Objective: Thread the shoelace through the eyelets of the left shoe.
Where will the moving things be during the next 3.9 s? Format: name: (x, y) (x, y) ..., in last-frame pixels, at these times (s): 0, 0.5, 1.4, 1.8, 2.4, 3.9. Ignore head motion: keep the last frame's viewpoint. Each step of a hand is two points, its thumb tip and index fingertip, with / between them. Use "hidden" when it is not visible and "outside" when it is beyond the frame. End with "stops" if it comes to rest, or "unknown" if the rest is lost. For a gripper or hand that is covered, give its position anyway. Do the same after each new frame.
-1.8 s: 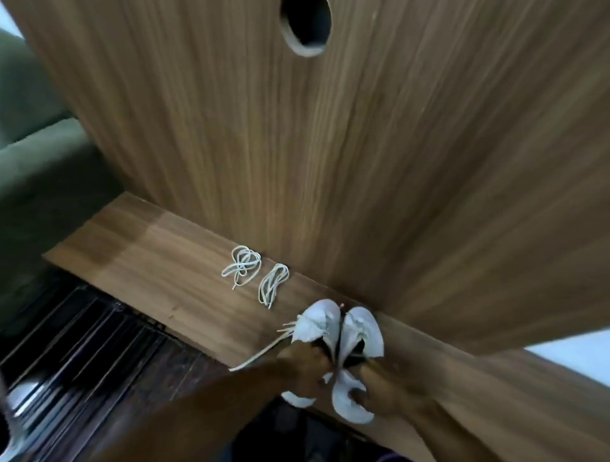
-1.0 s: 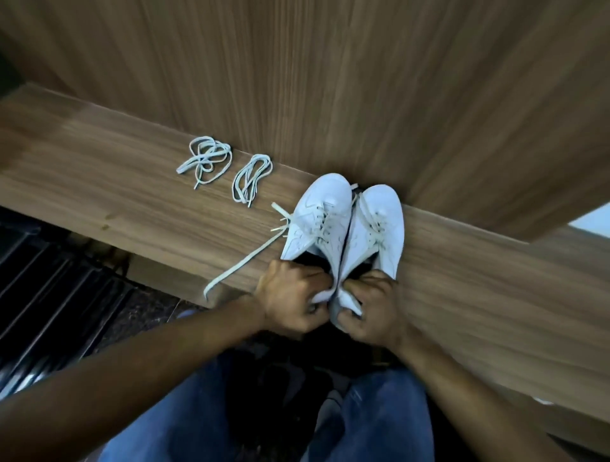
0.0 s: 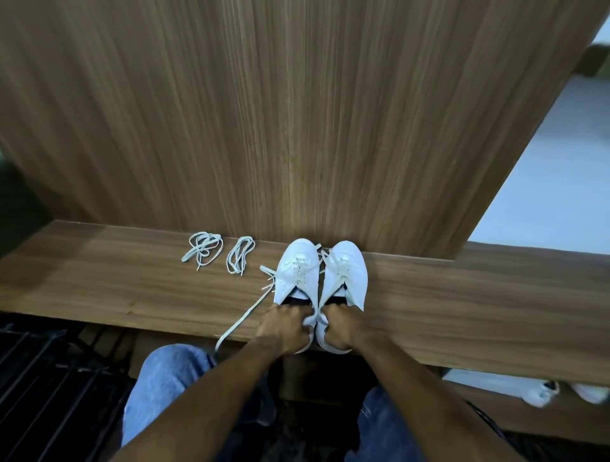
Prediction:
white sneaker: (296, 288) (293, 284) (294, 292) (295, 294) (296, 302) (292, 295)
white sneaker: (343, 289) (343, 286) (369, 298) stops
white shoelace threaded in a sneaker: (274, 282) (274, 282) (295, 284) (300, 283) (296, 269) (296, 183)
left hand: (310, 325)/(311, 313) (310, 322)/(310, 311) (287, 288)/(292, 276) (295, 283)/(294, 278) (283, 269)/(294, 262) (265, 183)/(267, 170)
right hand: (326, 327)/(325, 323) (329, 324)/(329, 319) (306, 292)/(306, 282) (307, 294)/(309, 283) (313, 306)/(311, 291) (352, 194)/(349, 184)

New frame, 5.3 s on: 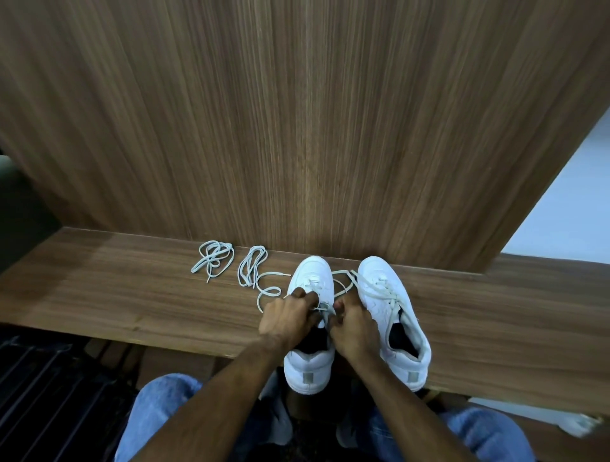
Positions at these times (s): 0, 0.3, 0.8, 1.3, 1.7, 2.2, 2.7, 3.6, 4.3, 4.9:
white shoelace threaded in a sneaker: (272, 291) (291, 300) (311, 295) (272, 282) (290, 263) (313, 296) (278, 290) (281, 297) (282, 303) (289, 302)
left hand: (318, 309)/(313, 300) (283, 302)/(287, 299) (299, 275)/(302, 280) (319, 310)/(314, 308) (265, 230)/(262, 229) (301, 278)/(303, 281) (306, 312)/(294, 316) (300, 310)/(292, 315) (297, 313)/(288, 321) (297, 313)/(289, 320)
right hand: (333, 314)/(335, 307) (334, 315)/(336, 307) (332, 313)/(335, 305) (332, 314)/(335, 305) (333, 314)/(336, 307) (333, 312)/(337, 305) (333, 316)/(332, 299) (306, 309)/(308, 300) (308, 313)/(307, 303) (310, 307)/(312, 286)

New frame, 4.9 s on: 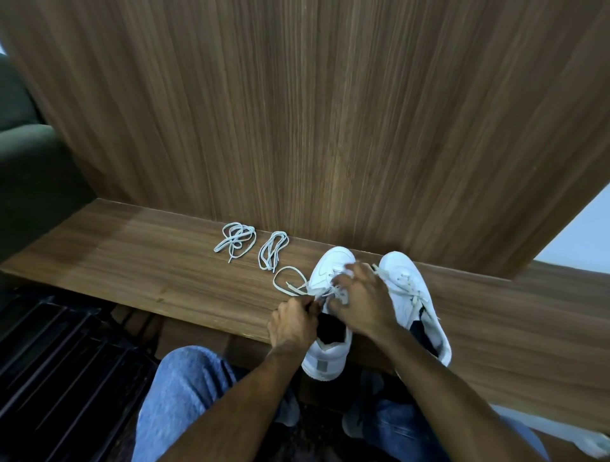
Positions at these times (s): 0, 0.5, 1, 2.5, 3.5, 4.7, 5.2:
white shoelace threaded in a sneaker: (310, 289) (336, 283) (328, 285) (336, 292) (323, 271) (326, 288) (295, 291)
left hand: (316, 300)/(308, 307) (318, 300)/(307, 308) (315, 301)/(302, 308) (336, 294)/(333, 282) (296, 235)/(299, 239) (311, 263)/(295, 261) (317, 295)/(309, 301)
right hand: (331, 296)/(334, 276) (378, 260)/(372, 267) (349, 285)/(359, 267) (350, 300)/(348, 296) (349, 302)/(347, 296) (350, 302)/(348, 298) (343, 303)/(334, 277)

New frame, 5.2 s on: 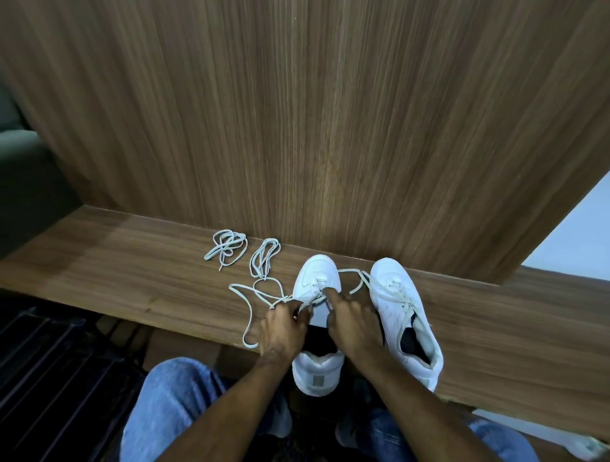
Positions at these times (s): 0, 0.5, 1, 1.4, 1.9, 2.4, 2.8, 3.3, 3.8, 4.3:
white shoelace threaded in a sneaker: (286, 299) (304, 299) (302, 299) (298, 300) (327, 287) (294, 300) (329, 288) (313, 297) (317, 294) (319, 293)
left hand: (309, 303)/(300, 309) (308, 306)/(293, 315) (308, 306)/(293, 316) (309, 306)/(296, 316) (307, 307)/(295, 315) (307, 309)/(297, 318) (306, 308)/(293, 317) (306, 309)/(294, 316) (295, 306)/(303, 286) (300, 280)/(302, 287)
right hand: (335, 311)/(325, 284) (345, 293)/(345, 286) (335, 277)/(331, 284) (328, 299)/(331, 281) (367, 260)/(366, 267) (316, 309)/(316, 299) (372, 256)/(366, 262) (325, 311)/(328, 295) (345, 308)/(339, 298) (346, 310)/(339, 304)

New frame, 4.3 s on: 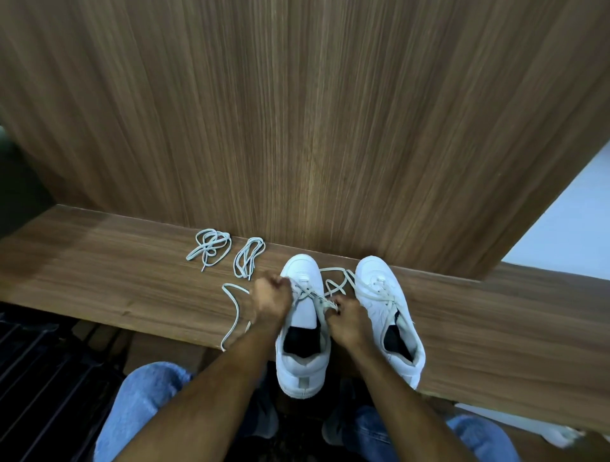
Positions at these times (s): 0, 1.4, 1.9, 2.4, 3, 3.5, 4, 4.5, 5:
white shoelace threaded in a sneaker: (303, 291) (299, 281) (313, 297) (297, 278) (303, 293) (280, 299) (292, 299) (305, 293) (283, 301)
left hand: (284, 279)/(285, 286) (272, 246)/(276, 248) (309, 293)/(307, 279) (263, 244)/(265, 244) (296, 284)/(281, 277) (295, 300)/(290, 301) (292, 305)/(288, 302) (290, 307)/(288, 304) (291, 306)/(285, 309)
right hand: (330, 308)/(324, 302) (328, 308)/(324, 303) (328, 307)/(326, 307) (329, 309)/(327, 305) (328, 309)/(325, 307) (306, 306)/(304, 289) (309, 297)/(309, 283) (373, 258)/(367, 256) (311, 284)/(308, 287)

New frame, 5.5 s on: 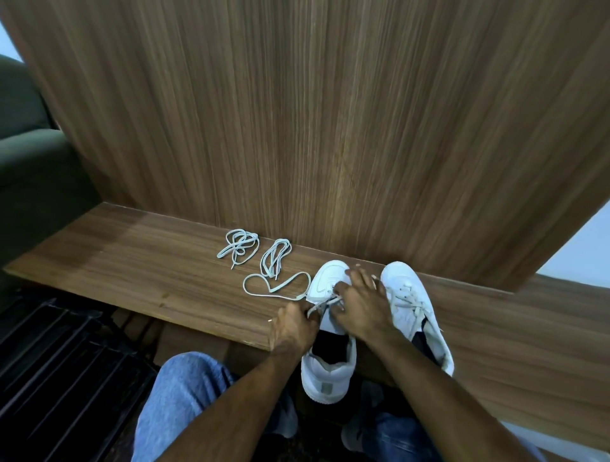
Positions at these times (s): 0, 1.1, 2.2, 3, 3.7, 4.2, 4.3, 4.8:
white shoelace threaded in a sneaker: (319, 303) (329, 288) (325, 296) (343, 297) (339, 296) (341, 301) (342, 301) (329, 298)
left hand: (320, 308)/(308, 312) (320, 308)/(312, 310) (314, 310)/(311, 312) (333, 288)/(329, 290) (333, 286)/(333, 288) (337, 299)/(336, 290) (334, 293)/(331, 288) (306, 268)/(303, 254)
right hand: (334, 302)/(336, 283) (336, 300)/(342, 287) (352, 304)/(352, 290) (354, 308)/(352, 299) stops

